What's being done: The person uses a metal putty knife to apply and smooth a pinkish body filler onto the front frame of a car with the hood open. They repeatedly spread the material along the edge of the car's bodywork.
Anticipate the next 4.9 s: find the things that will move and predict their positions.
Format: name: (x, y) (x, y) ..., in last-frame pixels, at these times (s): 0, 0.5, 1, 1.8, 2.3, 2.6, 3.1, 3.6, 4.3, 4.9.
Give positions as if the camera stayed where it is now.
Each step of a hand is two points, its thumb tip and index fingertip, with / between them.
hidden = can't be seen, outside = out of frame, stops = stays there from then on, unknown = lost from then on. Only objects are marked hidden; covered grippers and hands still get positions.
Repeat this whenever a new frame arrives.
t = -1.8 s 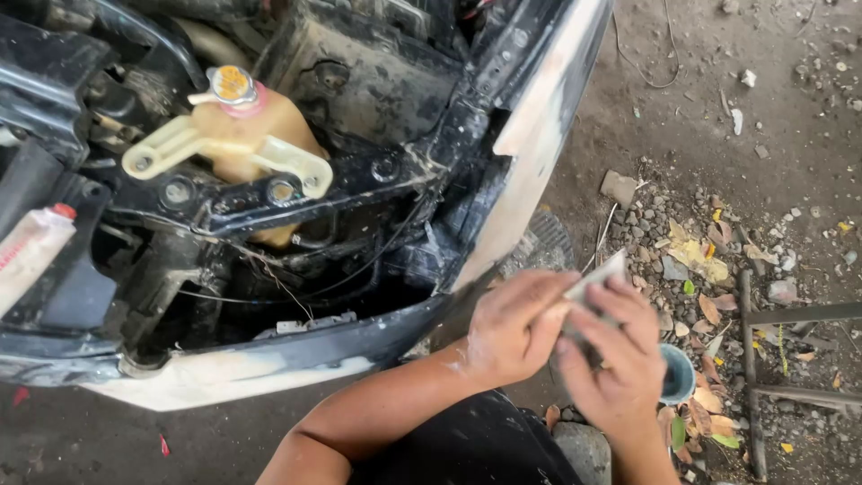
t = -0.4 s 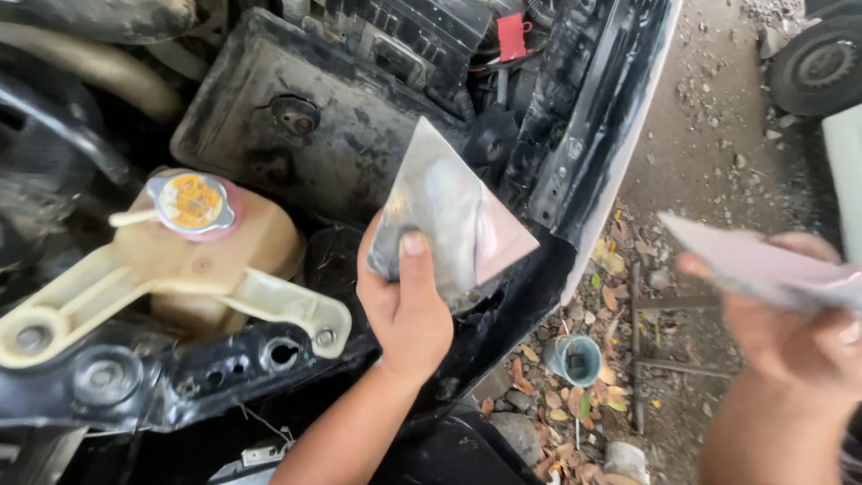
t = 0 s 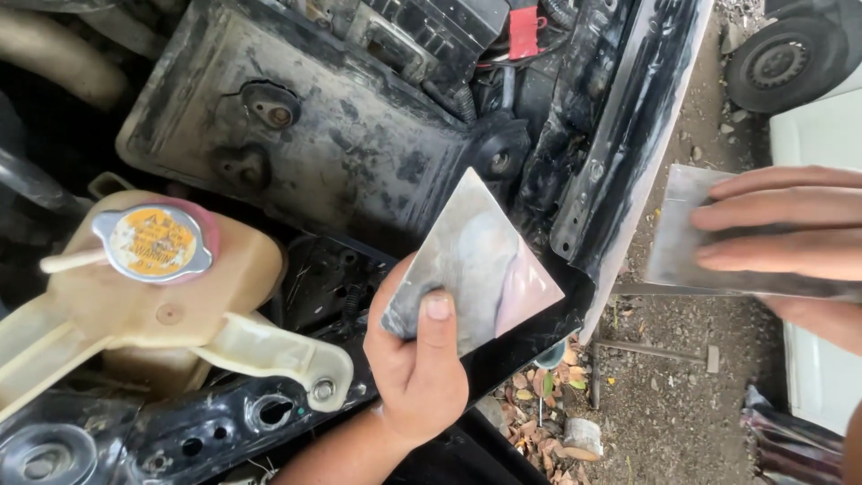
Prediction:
metal putty spreader with pink filler: (469, 267) (469, 253) (477, 257) (477, 260) (486, 257) (488, 257) (465, 240) (450, 230) (460, 237) (469, 238)
metal putty spreader: (734, 232) (653, 233) (690, 254) (677, 264) (668, 267) (659, 274) (665, 276) (668, 274) (657, 244) (647, 223)
left hand: (438, 304)/(432, 260) (437, 295)/(433, 250) (447, 297)/(442, 253) (449, 297)/(445, 253) (456, 297)/(456, 255) (461, 299)/(461, 256) (440, 291)/(432, 238) (430, 281)/(436, 236) (439, 287)/(441, 240) (444, 286)/(452, 242)
right hand: (750, 282)/(713, 249) (682, 288)/(619, 252) (722, 313)/(647, 285) (706, 330)/(634, 286) (707, 330)/(630, 285) (705, 337)/(623, 297) (714, 336)/(630, 287) (721, 317)/(650, 296) (703, 291)/(633, 260) (696, 263)/(629, 238)

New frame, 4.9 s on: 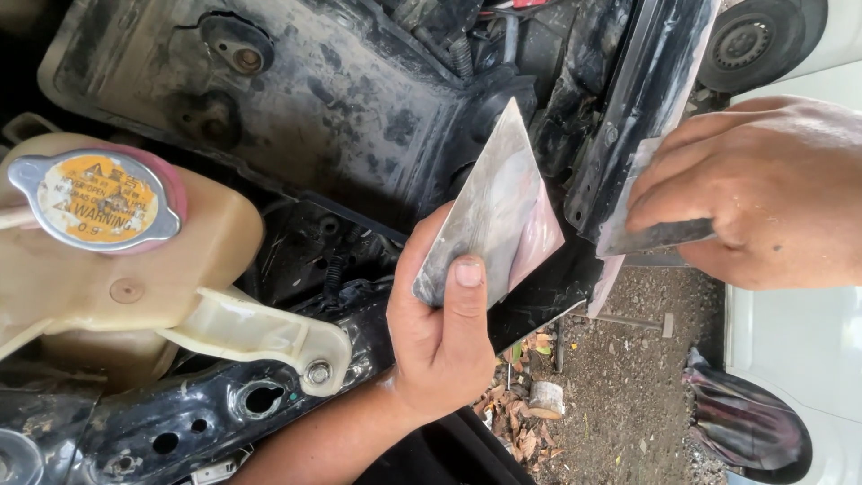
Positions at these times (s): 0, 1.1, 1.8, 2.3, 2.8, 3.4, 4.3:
metal putty spreader with pink filler: (494, 213) (492, 209) (491, 211) (500, 219) (499, 237) (507, 240) (517, 240)
metal putty spreader: (653, 205) (627, 272) (678, 294) (651, 281) (680, 313) (690, 313) (654, 219)
left hand: (468, 264)/(473, 217) (471, 261)/(474, 212) (474, 259)/(474, 209) (478, 272)/(476, 221) (480, 284)/(473, 229) (489, 291)/(483, 234) (494, 287)/(488, 231)
right hand: (698, 246)/(633, 218) (670, 339)/(622, 295) (717, 339)/(652, 307) (698, 343)/(627, 291) (698, 368)/(658, 339) (710, 377)/(662, 336) (691, 258)/(633, 220)

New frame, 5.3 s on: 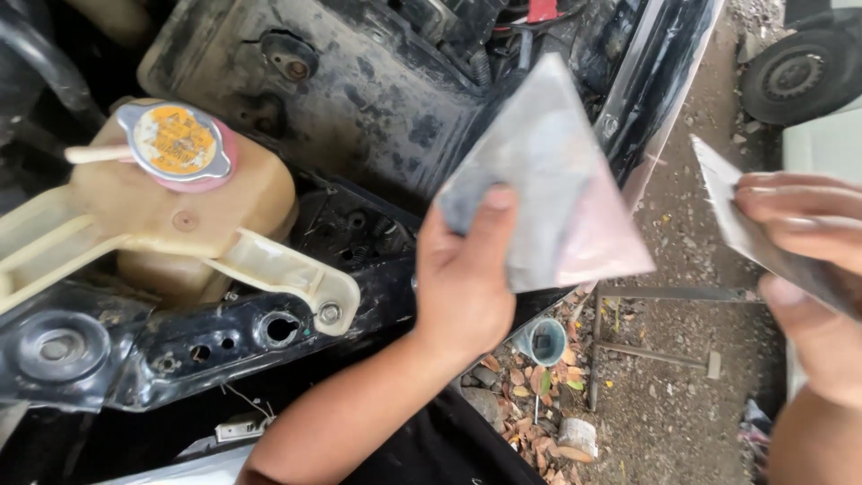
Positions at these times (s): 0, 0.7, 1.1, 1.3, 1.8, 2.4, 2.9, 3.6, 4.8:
metal putty spreader with pink filler: (543, 189) (552, 210) (526, 205) (530, 205) (590, 215) (564, 158) (551, 165) (513, 167) (480, 152)
metal putty spreader: (761, 236) (715, 252) (679, 290) (681, 304) (719, 321) (655, 323) (654, 327) (739, 332) (730, 158)
left hand: (499, 197)/(511, 178) (498, 218)/(497, 187) (483, 220)/(497, 180) (488, 216)/(499, 181) (559, 234)/(564, 202) (537, 196)/(516, 143) (524, 192)/(506, 145) (482, 192)/(468, 162) (456, 186)/(441, 137)
right hand: (739, 278)/(736, 239) (704, 291)/(715, 254) (672, 322)/(662, 300) (684, 348)/(675, 317) (675, 380)/(706, 329) (625, 386)/(639, 357) (631, 383)/(636, 358) (757, 383)/(742, 342) (770, 185)/(731, 164)

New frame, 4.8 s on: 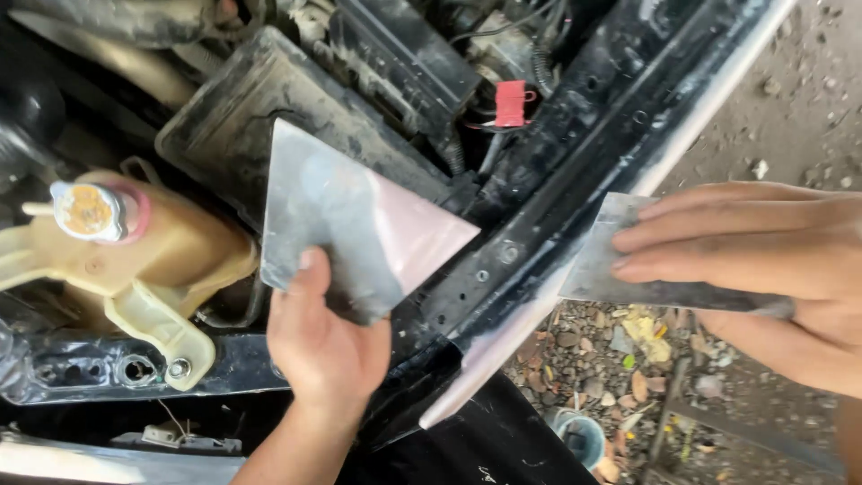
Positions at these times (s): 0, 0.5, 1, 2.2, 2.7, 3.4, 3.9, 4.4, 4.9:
metal putty spreader with pink filler: (353, 225) (378, 234) (383, 214) (371, 199) (384, 199) (396, 210) (389, 210) (421, 211) (371, 206)
metal putty spreader: (646, 256) (609, 253) (606, 243) (580, 242) (595, 259) (639, 215) (634, 214) (608, 215) (636, 193)
left hand: (310, 256)/(317, 208) (356, 279)/(359, 236) (363, 258)/(378, 224) (352, 255)/(373, 224) (365, 253)/(397, 244) (373, 260)/(400, 249) (363, 259)/(391, 231) (394, 247)/(423, 219) (360, 263)/(350, 206)
right hand: (700, 294)/(639, 264) (662, 302)/(585, 259) (649, 301)/(582, 252) (628, 295)/(569, 248) (642, 315)/(578, 271) (670, 245)/(617, 233) (681, 259)/(624, 223) (635, 269)/(595, 228) (656, 239)/(629, 208)

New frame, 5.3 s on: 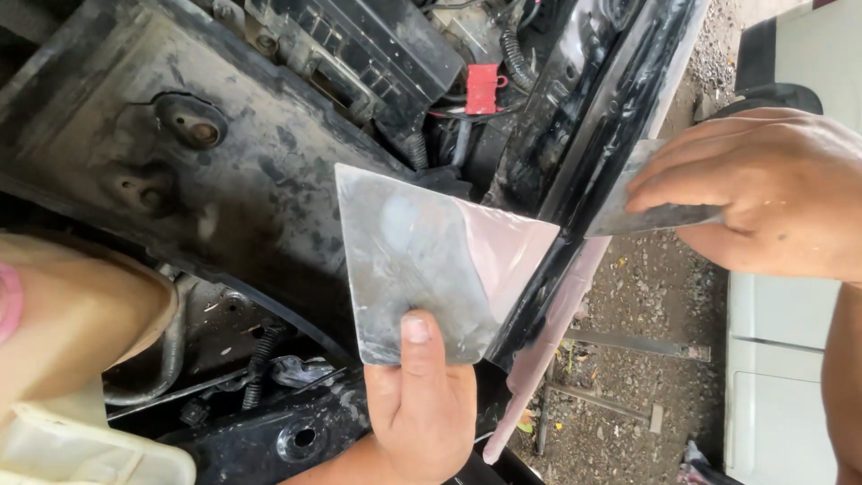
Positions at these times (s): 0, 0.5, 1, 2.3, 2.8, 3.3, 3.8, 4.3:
metal putty spreader: (646, 193) (687, 176) (674, 153) (671, 212) (635, 231) (634, 263) (632, 246) (629, 250)
left hand: (419, 327)/(426, 275) (414, 320)/(424, 274) (416, 327)/(418, 282) (411, 311)/(427, 275) (416, 318)/(431, 278) stops
right hand: (678, 225)/(634, 195) (722, 194)/(673, 190) (716, 185)/(668, 167) (719, 250)/(669, 226) (681, 265)/(634, 241) (667, 314)/(636, 279) (673, 293)/(626, 257) (676, 307)/(626, 266)

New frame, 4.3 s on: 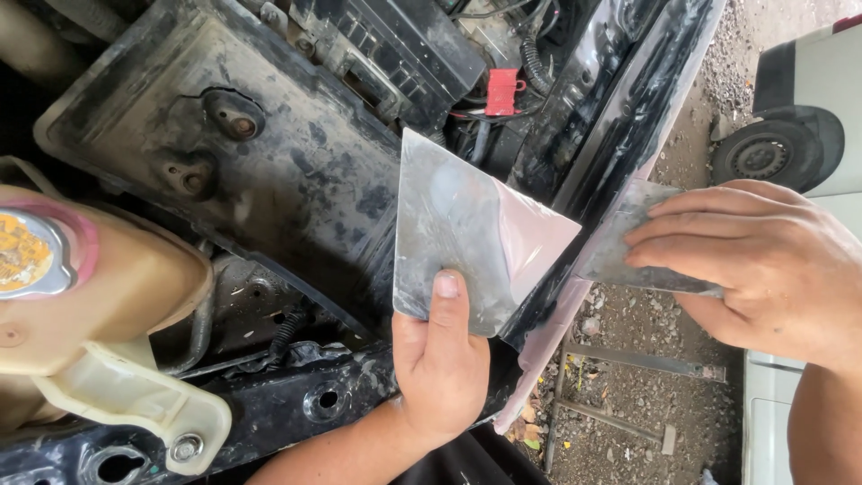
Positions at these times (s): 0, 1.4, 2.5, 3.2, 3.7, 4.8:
metal putty spreader with pink filler: (471, 236) (745, 300) (723, 52) (610, 60) (608, 54) (604, 53)
metal putty spreader: (646, 240) (697, 359) (841, 291) (725, 178) (711, 170) (707, 159)
left hand: (446, 280)/(462, 251) (694, 367)/(688, 288) outside/(707, 4) (593, 43)/(600, 37) (595, 39)/(598, 39) (594, 33)/(600, 29)
right hand: (690, 296)/(643, 254) (645, 420)/(657, 371) outside (723, 227)/(712, 194) (713, 214)/(700, 188) (713, 207)/(693, 182)

